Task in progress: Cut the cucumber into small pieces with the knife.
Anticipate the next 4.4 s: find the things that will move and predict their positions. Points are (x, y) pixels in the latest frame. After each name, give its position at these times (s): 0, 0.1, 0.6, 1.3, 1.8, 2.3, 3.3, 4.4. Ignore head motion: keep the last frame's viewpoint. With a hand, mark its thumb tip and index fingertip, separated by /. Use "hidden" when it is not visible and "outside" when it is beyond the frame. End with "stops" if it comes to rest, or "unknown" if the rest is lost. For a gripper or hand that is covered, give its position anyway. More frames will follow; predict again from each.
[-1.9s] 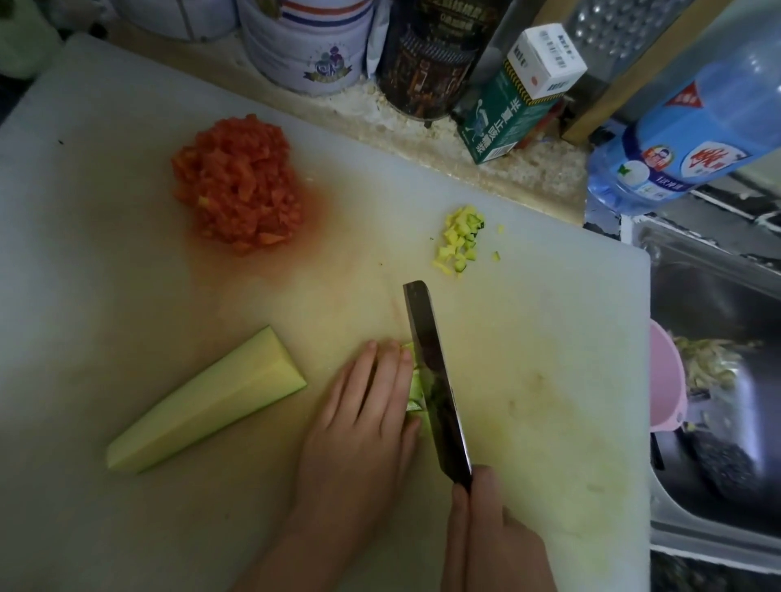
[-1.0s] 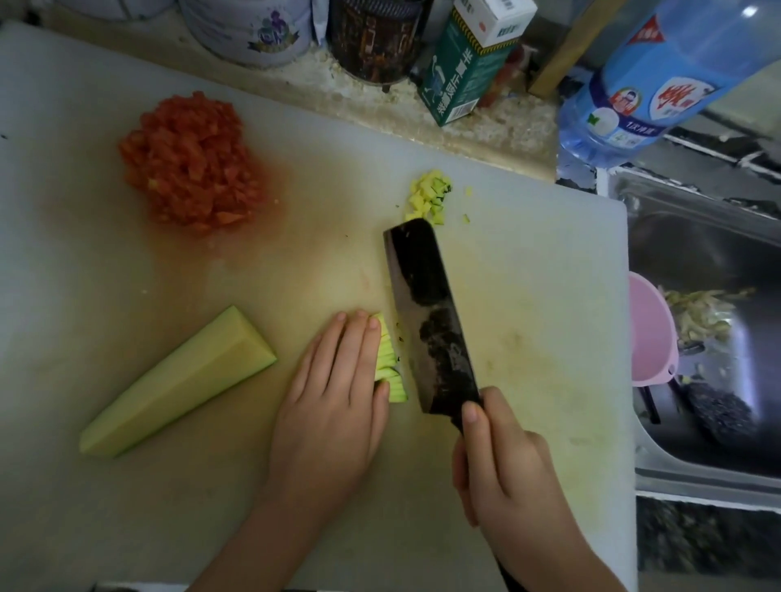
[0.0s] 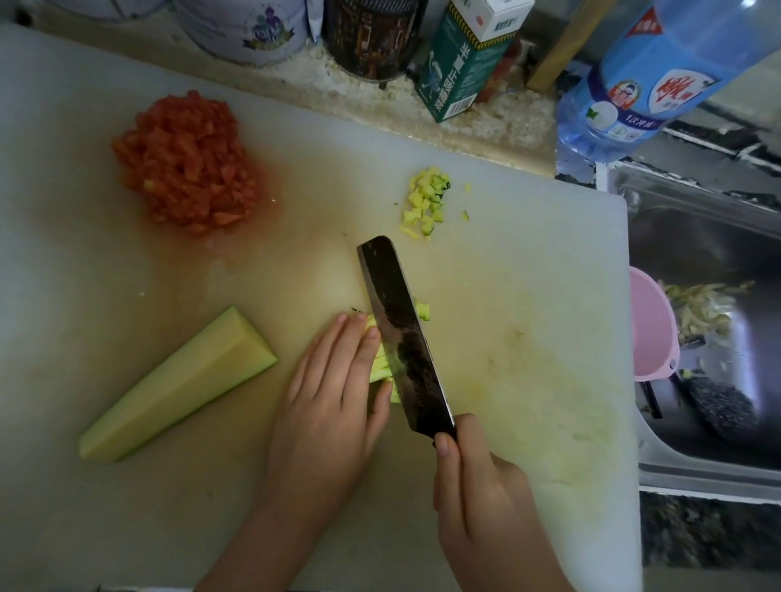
black kitchen knife: (412, 360) (413, 362) (401, 363) (424, 350) (439, 376) (410, 364) (393, 360) (396, 333)
left hand: (383, 371)/(366, 327) (383, 370)/(366, 328) (378, 373)/(363, 331) (378, 375)/(360, 329) (371, 377)/(357, 319) (368, 378)/(359, 337) (368, 375)/(358, 349) (350, 370)/(346, 336)
right hand: (440, 453)/(433, 451) (438, 449)/(431, 448) (426, 420)/(429, 444) (445, 406)/(443, 414) (464, 467)/(456, 473) (433, 445)/(434, 451) (419, 418)/(425, 429) (419, 414)/(425, 428)

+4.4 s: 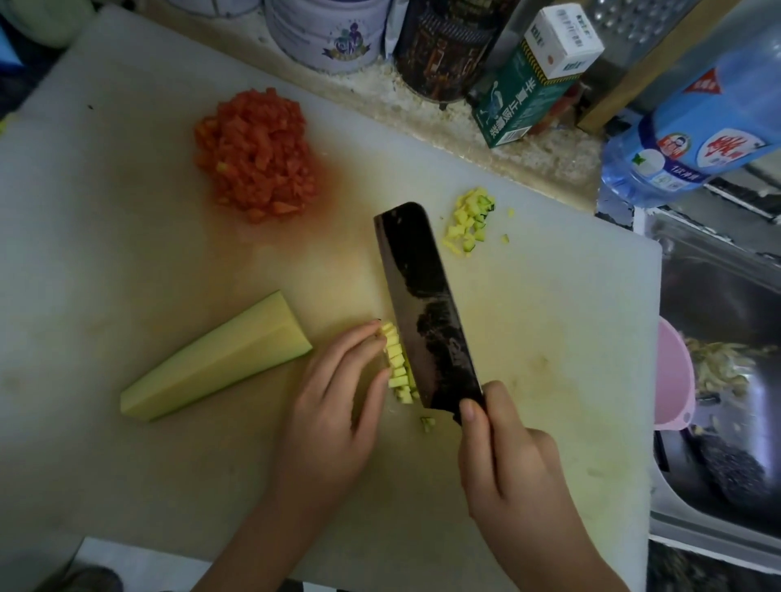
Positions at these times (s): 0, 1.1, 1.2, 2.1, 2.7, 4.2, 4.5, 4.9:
black kitchen knife: (439, 338) (424, 359) (423, 358) (406, 353) (456, 351) (525, 324) (472, 466) (458, 364)
bunch of cut cucumber pieces: (398, 363) (396, 363) (396, 362) (398, 351) (410, 362) (423, 346) (423, 346) (440, 315)
left hand: (381, 370)/(380, 336) (378, 371)/(381, 344) (377, 371)/(380, 344) (382, 370)/(374, 334) (399, 371)/(388, 327) (371, 383)/(375, 334) (279, 378)/(291, 340) (305, 377)/(314, 350)
right hand: (454, 419)/(457, 434) (449, 417)/(452, 438) (448, 415)/(450, 436) (434, 410)/(434, 431) (468, 398)/(466, 424) (554, 367)/(553, 397) (550, 505)/(554, 499) (522, 393)/(529, 400)

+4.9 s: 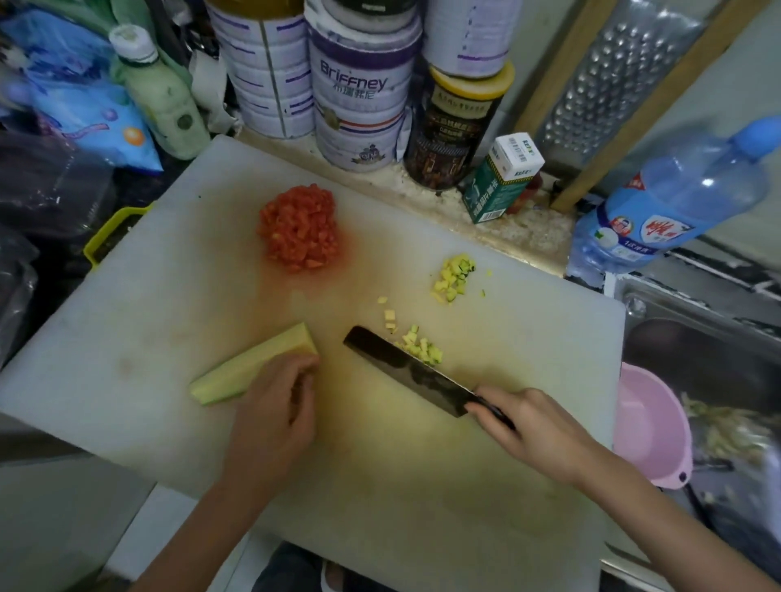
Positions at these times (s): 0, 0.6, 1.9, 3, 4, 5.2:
black kitchen knife: (427, 382) (433, 309) (509, 300) (481, 355) (477, 311) (466, 284)
bunch of cut cucumber pieces: (417, 345) hidden (445, 314) (455, 298) (463, 286) (460, 253)
left hand: (312, 378)/(322, 363) (329, 310)/(339, 298) (468, 366)/(408, 279) (414, 299)/(369, 269) (484, 313)/(471, 316) (472, 262)/(471, 267)
right hand: (472, 407)/(483, 417) (458, 348)/(467, 356) (520, 339)/(517, 346) (518, 379)/(520, 385) (521, 356)/(531, 328) (516, 305)/(530, 304)

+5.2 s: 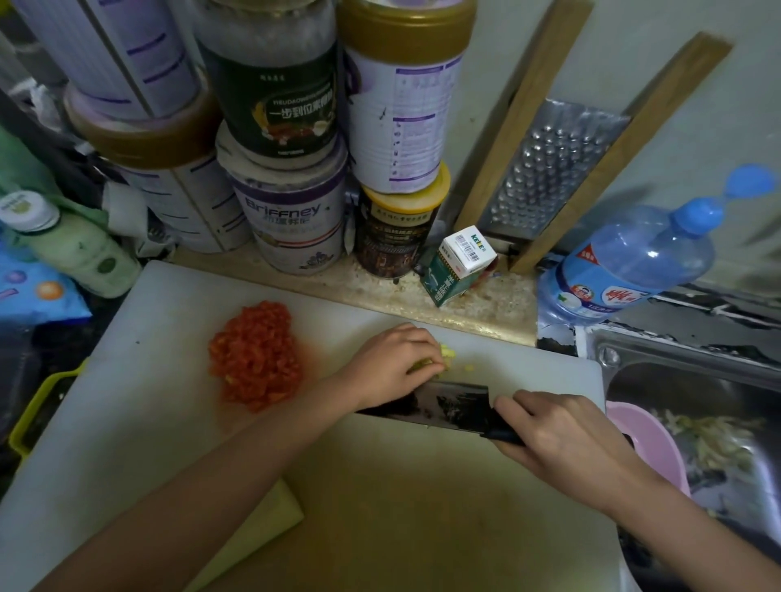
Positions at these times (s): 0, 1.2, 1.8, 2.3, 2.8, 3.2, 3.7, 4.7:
black kitchen knife: (442, 406) (494, 396) (483, 409) (508, 441) (465, 485) (395, 526) (351, 562) (337, 576)
long cucumber wedge: (244, 537) (244, 537) (244, 537) (244, 537) (240, 548) (283, 570) stops
bunch of cut cucumber pieces: (430, 360) (426, 387) stops
left hand: (443, 366)/(443, 363) (396, 346)/(398, 327) (408, 360)/(412, 333) (441, 413)/(419, 389) (297, 521)/(253, 490) (324, 534)/(302, 494) (323, 538)/(310, 514) (324, 539)/(316, 511)
right hand: (496, 431)/(510, 419) (517, 454)/(540, 461) (526, 483)/(549, 472) (559, 496)/(582, 476) (519, 535)/(488, 502) (452, 586)/(422, 559) outside outside

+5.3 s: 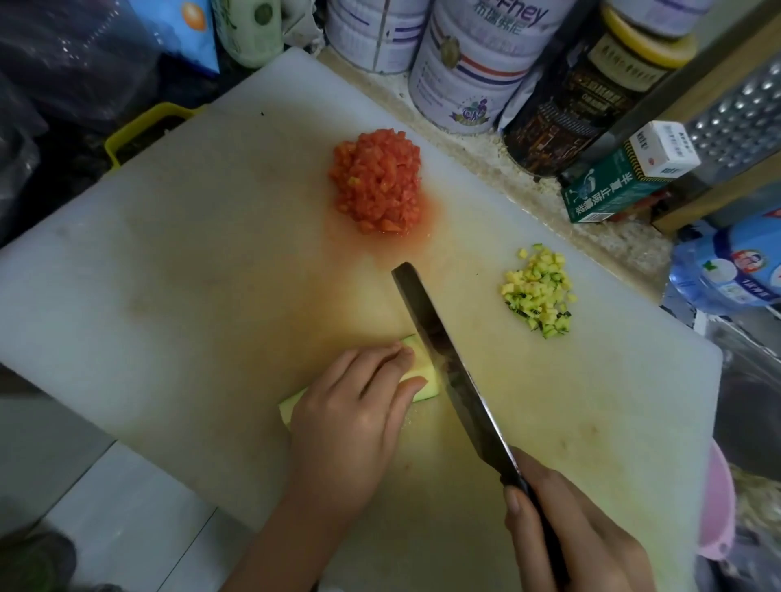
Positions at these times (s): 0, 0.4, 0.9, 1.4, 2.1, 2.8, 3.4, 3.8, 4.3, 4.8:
black kitchen knife: (461, 393) (460, 390) (430, 362) (490, 350) (490, 393) (444, 382) (467, 359) (476, 388) (458, 394) (435, 383)
long cucumber wedge: (362, 386) (362, 385) (360, 387) (370, 400) (375, 412) (373, 414) stops
left hand: (415, 371)/(405, 353) (415, 373)/(404, 357) (415, 373)/(403, 362) (416, 382)/(399, 360) (419, 393)/(406, 384) (418, 389)/(404, 380) (412, 395)/(401, 380) (414, 397)/(400, 381) (414, 400)/(399, 383) (407, 397)/(398, 386)
right hand: (518, 479)/(483, 453) (504, 457)/(485, 462) (448, 440)/(461, 445) (522, 414)/(531, 432) (531, 451)/(534, 459) (483, 433)/(499, 455) (518, 440)/(516, 444) (538, 482)/(528, 478) (511, 451)/(511, 458) (475, 426)/(483, 449)

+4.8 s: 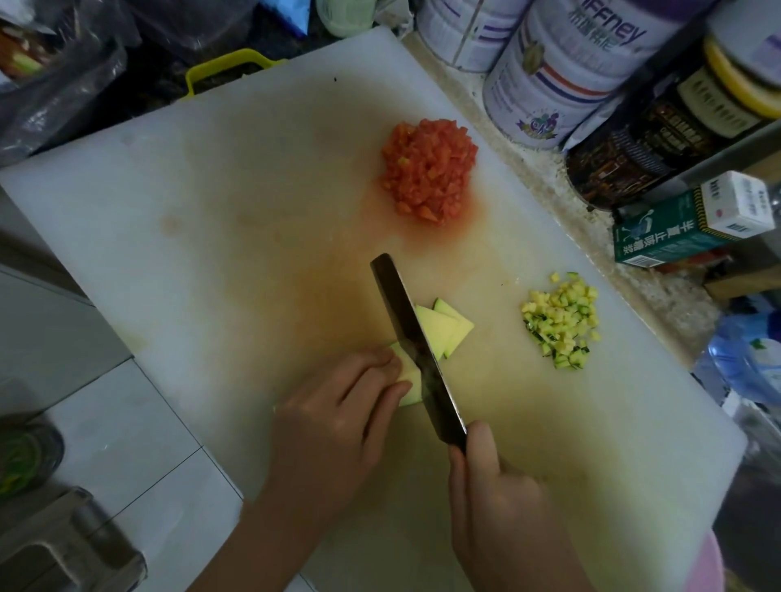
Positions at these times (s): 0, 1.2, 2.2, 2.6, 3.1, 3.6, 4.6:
black kitchen knife: (428, 372) (453, 383) (386, 360) (370, 351) (414, 329) (438, 369) (587, 427)
long cucumber wedge: (354, 391) (353, 393) (312, 378) (307, 375) (304, 379) (286, 294) (312, 307)
left hand: (397, 380)/(392, 367) (396, 389)/(391, 364) (355, 380)/(349, 353) (350, 371)/(346, 351) (347, 403)/(342, 356) (361, 318)/(344, 252) (430, 469)/(427, 421)
right hand: (455, 424)/(459, 453) (478, 475)/(486, 484) (396, 431)/(409, 440) (378, 414)/(392, 437) (423, 381)/(421, 413) (448, 460)/(484, 471) (597, 515)/(632, 515)

